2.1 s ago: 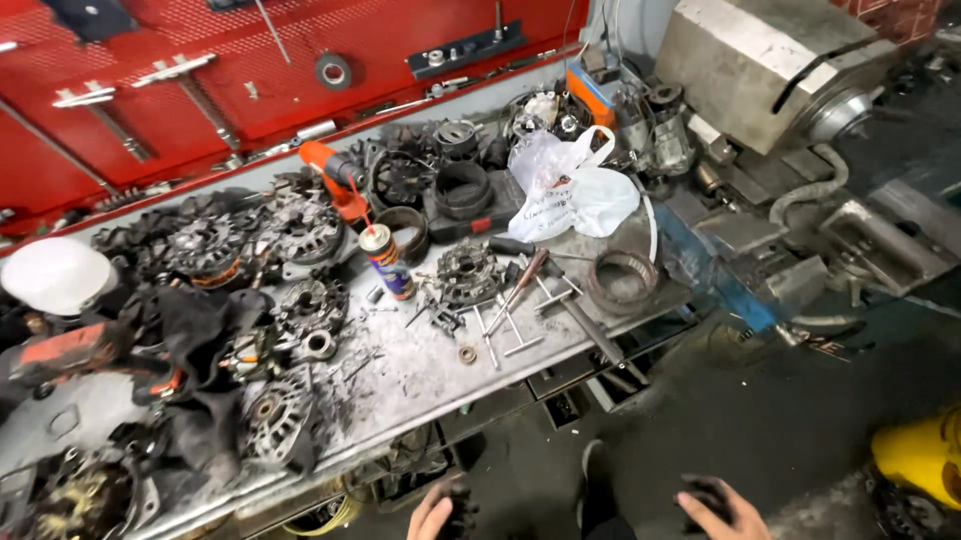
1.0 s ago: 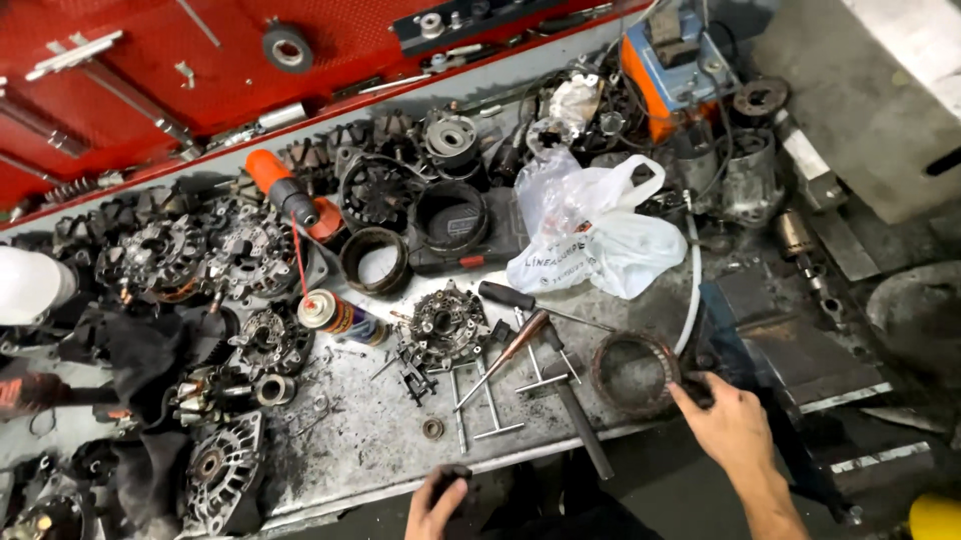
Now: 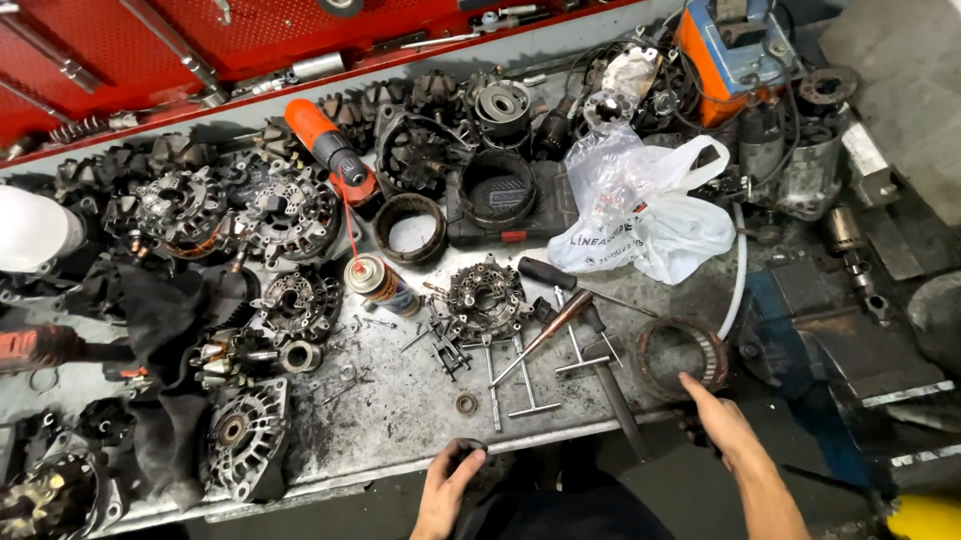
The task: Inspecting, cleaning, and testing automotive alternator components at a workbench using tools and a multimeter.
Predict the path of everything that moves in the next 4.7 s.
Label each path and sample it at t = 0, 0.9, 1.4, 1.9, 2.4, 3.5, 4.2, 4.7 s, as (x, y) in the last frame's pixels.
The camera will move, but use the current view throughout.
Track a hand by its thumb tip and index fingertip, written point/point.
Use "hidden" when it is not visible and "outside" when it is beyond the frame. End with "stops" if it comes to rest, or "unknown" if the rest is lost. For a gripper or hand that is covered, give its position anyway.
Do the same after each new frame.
copper-wound stator ring: (682, 360) (526, 417) (437, 450) (446, 392) (387, 414) hidden hidden hidden
black digital multimeter: hidden outside outside outside outside outside (23, 440) outside
left hand: (479, 457)/(484, 454) (482, 494)/(475, 463) (342, 522)/(338, 518) (357, 524)/(354, 523) (354, 532)/(350, 529) outside (48, 457)/(0, 448) outside

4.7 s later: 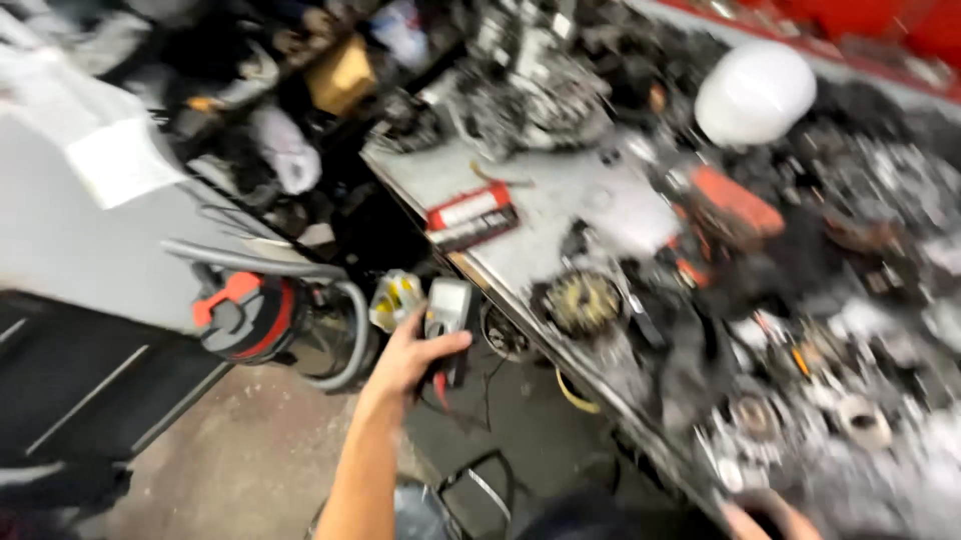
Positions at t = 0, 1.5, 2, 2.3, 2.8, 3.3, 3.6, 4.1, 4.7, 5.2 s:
black digital multimeter: (446, 322) (751, 494) (727, 422) (680, 358) (728, 532) outside outside outside (742, 534) outside
left hand: (472, 340)/(457, 307) (754, 532)/(758, 466) (718, 456)/(734, 386) (684, 380)/(686, 333) outside/(744, 518) outside outside outside outside/(762, 524) outside
right hand: (707, 516)/(709, 503) outside outside outside outside outside outside outside outside outside

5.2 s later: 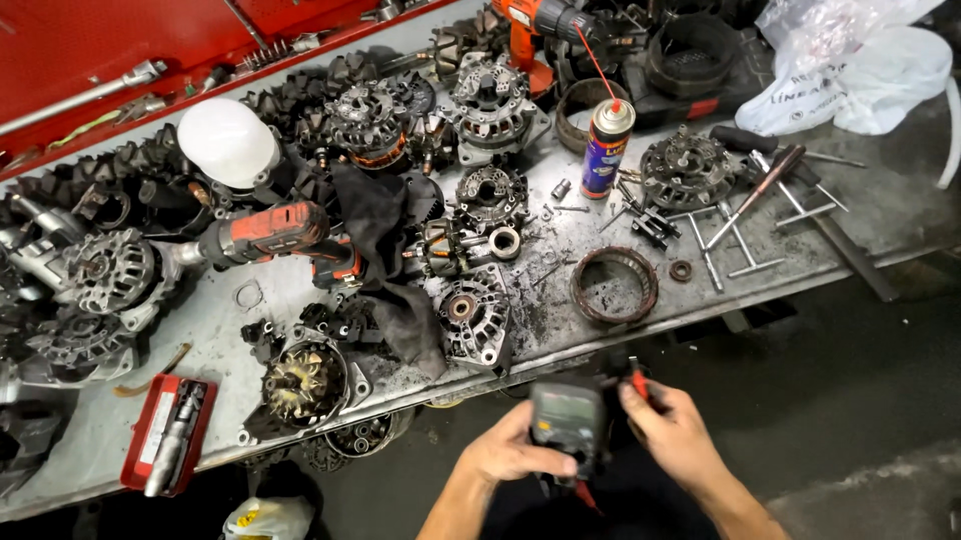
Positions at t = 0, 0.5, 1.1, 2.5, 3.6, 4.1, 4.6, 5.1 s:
black digital multimeter: (568, 428) (604, 394) (674, 342) (641, 328) (615, 324) (600, 323) (594, 323) (594, 317)
red test probe with lead: (640, 386) (675, 383) (670, 271) (644, 245) (604, 260) (593, 258) (626, 226) (620, 242)
left hand: (569, 470)/(586, 418) (607, 437)/(621, 389) (672, 381)/(664, 359) (642, 361)/(643, 341) (621, 367)/(609, 347) (611, 362)/(599, 339) (602, 358)/(594, 337) (597, 352)/(592, 331)
right hand: (624, 394)/(608, 403) (670, 392)/(667, 355) (677, 277)/(673, 269) (660, 247)/(649, 236) (615, 259)/(615, 254) (602, 257)/(601, 255) (633, 231)/(636, 221) (631, 238)/(629, 229)

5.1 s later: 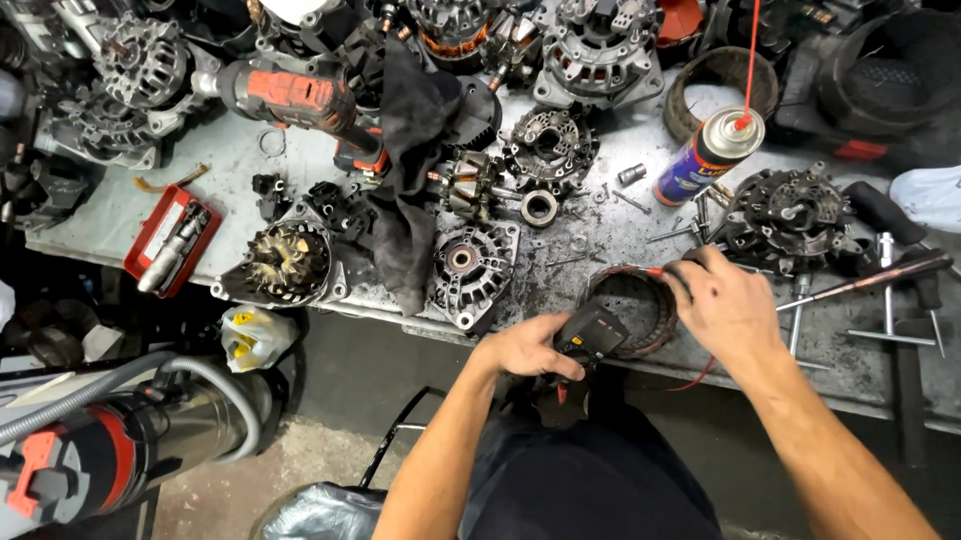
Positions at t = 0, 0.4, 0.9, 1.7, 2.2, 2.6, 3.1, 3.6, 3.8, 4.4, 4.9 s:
black digital multimeter: (587, 337) (588, 336) (587, 335) (585, 335) (583, 334) (634, 388) (660, 395) (659, 388) stops
red test probe with lead: (659, 273) (701, 283) (698, 316) (693, 343) (698, 349) (718, 334) (706, 325) (704, 295) (691, 285) (666, 271) (622, 276)
left hand: (570, 375)/(579, 350) (572, 375)/(579, 349) (570, 373)/(578, 348) (567, 372)/(573, 348) (567, 371)/(573, 346) (603, 418)/(615, 395) (626, 422)/(632, 407) (625, 417)/(634, 400) (627, 415)/(635, 396) (630, 428)/(635, 400) (631, 427)/(636, 398)
right hand: (674, 276)/(678, 265) (705, 291)/(715, 278) (709, 324)/(715, 310) (704, 352)/(710, 340) (705, 363)/(708, 348) (724, 348)/(728, 336) (713, 339)/(721, 323) (709, 305)/(719, 290) (702, 290)/(710, 280) (682, 272)/(685, 267) (632, 282)/(640, 269)

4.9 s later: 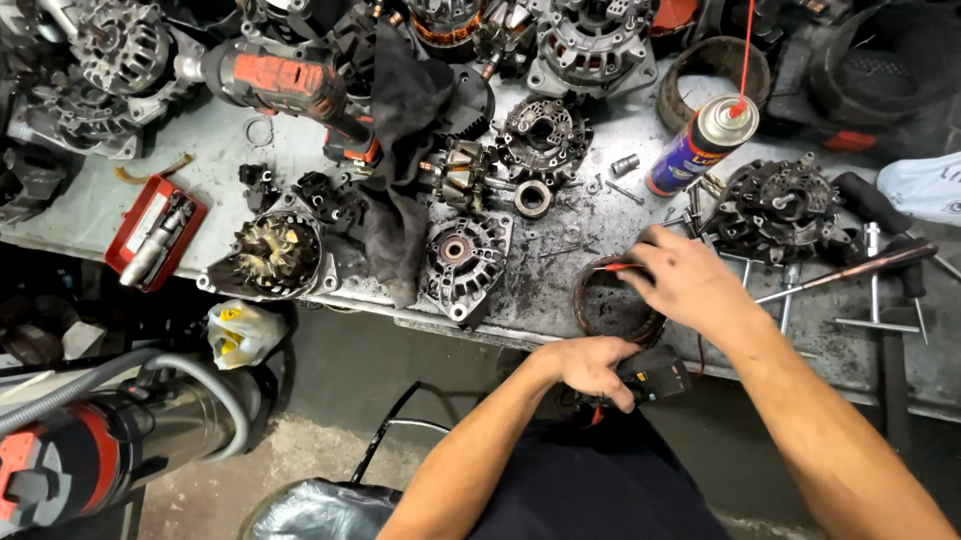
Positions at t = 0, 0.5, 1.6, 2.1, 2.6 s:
black digital multimeter: (650, 378) (632, 372) (690, 370) (705, 361) (719, 369)
red test probe with lead: (619, 267) (710, 254) (701, 258) (694, 274) (693, 276)
left hand: (627, 418)/(631, 389) (603, 404)/(608, 386) (685, 405)/(674, 384) (703, 408)/(690, 384) (721, 410)/(705, 391)
right hand: (629, 273)/(636, 261) (719, 269)/(730, 248) (711, 272)/(718, 251) (709, 285)/(706, 262) (706, 285)/(703, 264)

